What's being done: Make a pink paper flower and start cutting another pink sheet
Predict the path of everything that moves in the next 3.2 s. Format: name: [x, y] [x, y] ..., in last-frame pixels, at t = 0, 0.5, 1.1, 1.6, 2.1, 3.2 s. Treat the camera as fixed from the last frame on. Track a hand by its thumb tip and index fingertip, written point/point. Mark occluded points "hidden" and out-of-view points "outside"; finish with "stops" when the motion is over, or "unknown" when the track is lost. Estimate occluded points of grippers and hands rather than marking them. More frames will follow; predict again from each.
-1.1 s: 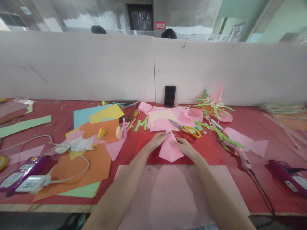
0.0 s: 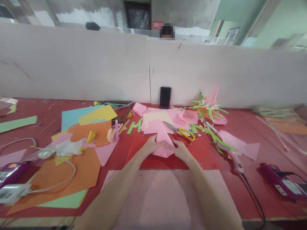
folded pink paper flower: [163, 142] [165, 137] [164, 136] [164, 136] [164, 136] [164, 133]
left hand: [167, 141]/[165, 137] [164, 138]/[163, 132] [161, 135]/[164, 134] [160, 133]/[164, 134] [162, 136]/[165, 134] [162, 137]/[161, 130]
right hand: [167, 145]/[169, 148] [168, 141]/[171, 145] [171, 139]/[171, 131] [174, 141]/[175, 135] [171, 141]/[169, 140] [170, 143]/[168, 140]

